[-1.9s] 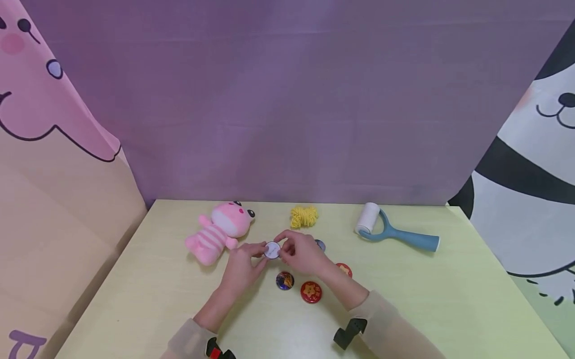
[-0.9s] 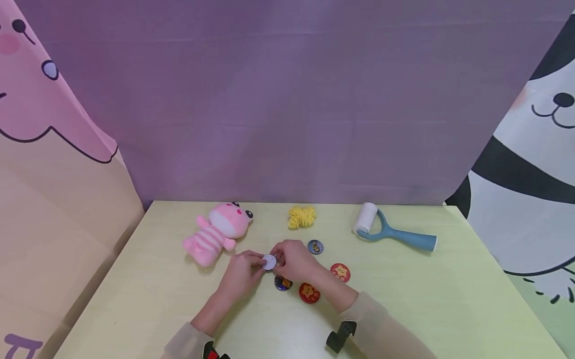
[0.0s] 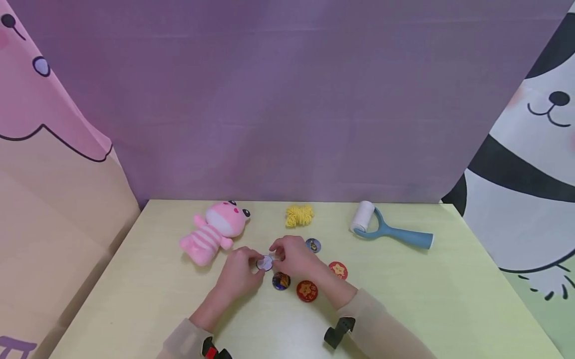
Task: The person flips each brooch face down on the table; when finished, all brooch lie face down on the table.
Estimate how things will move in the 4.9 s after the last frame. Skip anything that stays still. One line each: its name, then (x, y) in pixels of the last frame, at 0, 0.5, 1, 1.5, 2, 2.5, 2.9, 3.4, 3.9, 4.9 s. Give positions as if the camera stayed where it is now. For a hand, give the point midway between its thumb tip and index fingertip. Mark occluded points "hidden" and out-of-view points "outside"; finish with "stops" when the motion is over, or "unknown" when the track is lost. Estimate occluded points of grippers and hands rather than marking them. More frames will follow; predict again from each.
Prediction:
orange round brooch: hidden (286, 246) (286, 246) (286, 246) (285, 232) (288, 227) (286, 223) (286, 221) (285, 224) (286, 237)
left hand: (275, 261) (290, 243) (297, 246) (296, 242) (293, 230) (292, 225) (291, 222) (292, 217) (291, 223) (292, 235)
right hand: (283, 254) (299, 236) (301, 244) (298, 245) (299, 234) (302, 228) (302, 223) (302, 219) (299, 221) (299, 236)

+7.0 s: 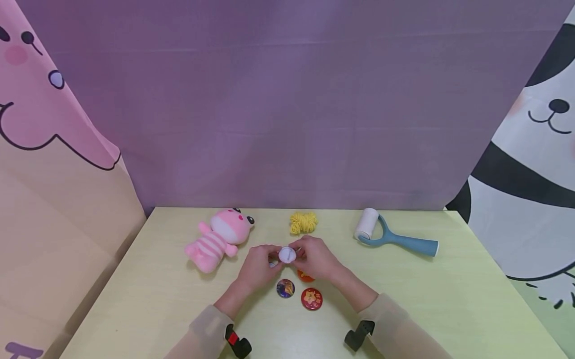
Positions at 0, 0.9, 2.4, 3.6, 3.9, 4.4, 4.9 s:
left hand: (296, 253) (296, 254) (296, 257) (317, 253) (323, 251) stops
right hand: (298, 254) (299, 255) (301, 257) (327, 248) (330, 251) stops

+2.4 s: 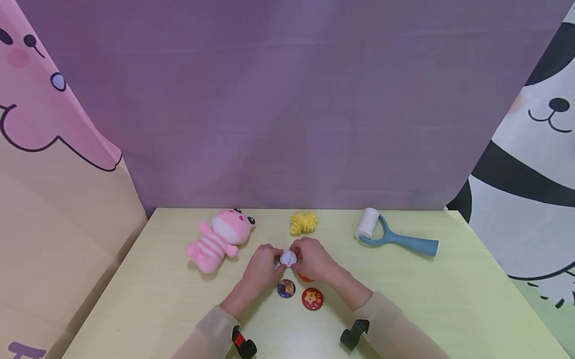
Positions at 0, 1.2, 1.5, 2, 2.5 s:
left hand: (297, 257) (318, 253) (324, 251) stops
right hand: (302, 257) (328, 248) (331, 251) stops

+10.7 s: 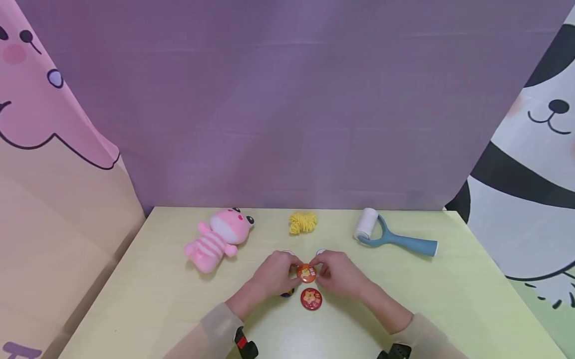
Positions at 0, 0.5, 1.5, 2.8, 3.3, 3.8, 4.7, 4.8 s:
orange round brooch: (306, 272) (307, 273) (307, 255) (309, 242) stops
left hand: (314, 270) (314, 271) (314, 254) (314, 242) (314, 241) stops
right hand: (323, 269) (322, 271) (323, 256) (325, 242) stops

